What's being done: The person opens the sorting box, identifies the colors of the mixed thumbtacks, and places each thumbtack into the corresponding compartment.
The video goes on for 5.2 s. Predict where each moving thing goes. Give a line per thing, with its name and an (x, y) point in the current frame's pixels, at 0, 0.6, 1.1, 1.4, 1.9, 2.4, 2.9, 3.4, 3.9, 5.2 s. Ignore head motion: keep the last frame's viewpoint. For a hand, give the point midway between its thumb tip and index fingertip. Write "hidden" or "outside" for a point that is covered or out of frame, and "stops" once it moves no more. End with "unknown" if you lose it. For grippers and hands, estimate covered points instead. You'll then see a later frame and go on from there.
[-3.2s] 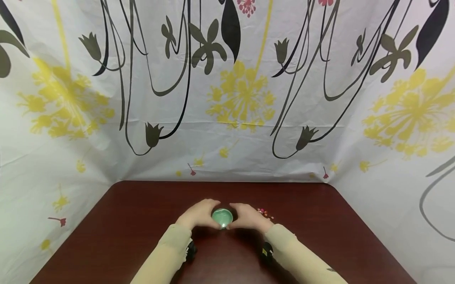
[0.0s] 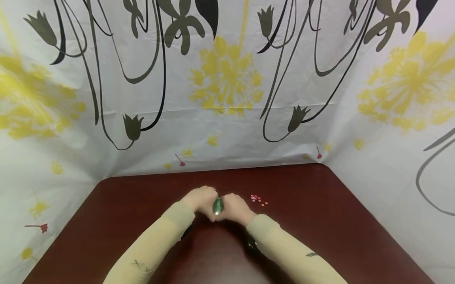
pale thumbtack: hidden hidden hidden hidden hidden hidden (244, 207) (244, 207) (243, 205) (244, 170)
left hand: (217, 213) (217, 204) (218, 191) (219, 191) (213, 186) (212, 189) stops
right hand: (223, 214) (220, 211) (223, 206) (222, 208) (223, 206) (226, 203) (246, 193) (248, 204) (248, 206) (247, 172)

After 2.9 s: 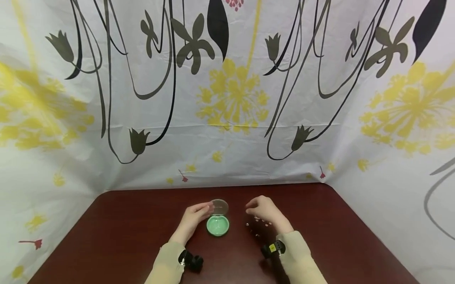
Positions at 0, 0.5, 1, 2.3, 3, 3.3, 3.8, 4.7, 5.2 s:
pale thumbtack: (247, 224) (247, 224) (247, 222) (249, 186) (248, 187) (230, 204) (225, 220) (225, 224) (224, 226)
right hand: (250, 209) (252, 221) (252, 223) (252, 188) (251, 189) (234, 205) (228, 220) (230, 221) (262, 212)

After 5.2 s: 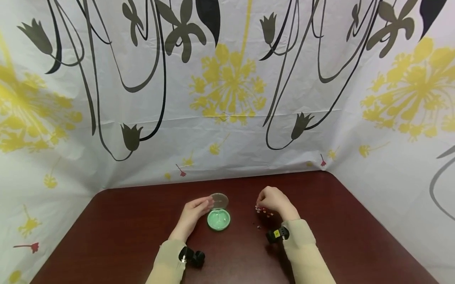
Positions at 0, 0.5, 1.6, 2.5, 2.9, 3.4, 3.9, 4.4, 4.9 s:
pale thumbtack: (256, 207) (256, 207) (249, 200) (252, 178) (255, 176) (251, 177) (223, 208) (222, 216) (223, 217)
right hand: (262, 205) (262, 207) (254, 199) (256, 179) (259, 178) (255, 180) (227, 209) (225, 215) (226, 217)

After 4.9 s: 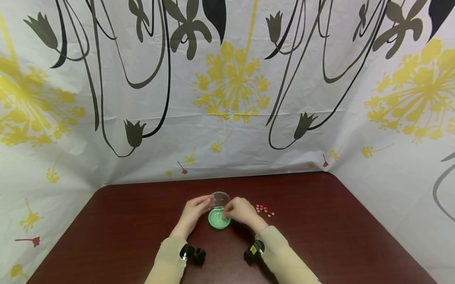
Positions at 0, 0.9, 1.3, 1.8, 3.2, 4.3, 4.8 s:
pale thumbtack: (260, 226) (260, 226) (260, 226) (259, 226) (251, 211) (246, 203) (246, 184)
right hand: (227, 215) (244, 204) (266, 220) (264, 224) (257, 210) (250, 204) (251, 185)

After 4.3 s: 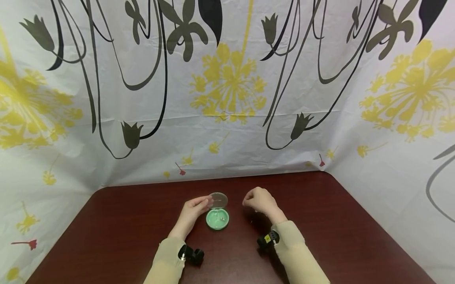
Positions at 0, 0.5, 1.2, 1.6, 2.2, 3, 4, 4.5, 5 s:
pale thumbtack: (243, 204) (244, 184) (258, 175) (259, 175) (228, 201) (224, 214) (223, 219) stops
right hand: (248, 204) (248, 185) (263, 176) (263, 176) (232, 201) (227, 214) (258, 219) (257, 218) (254, 215)

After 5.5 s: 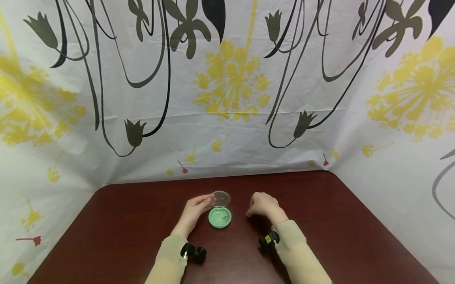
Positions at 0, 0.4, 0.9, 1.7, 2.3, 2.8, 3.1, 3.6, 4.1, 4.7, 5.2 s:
pale thumbtack: (247, 215) (248, 214) (242, 200) (252, 168) (252, 168) (224, 204) (224, 209) (225, 213) stops
right hand: (255, 215) (255, 214) (247, 202) (256, 169) (254, 170) (227, 205) (227, 210) (228, 211) (266, 201) (263, 206) (262, 206)

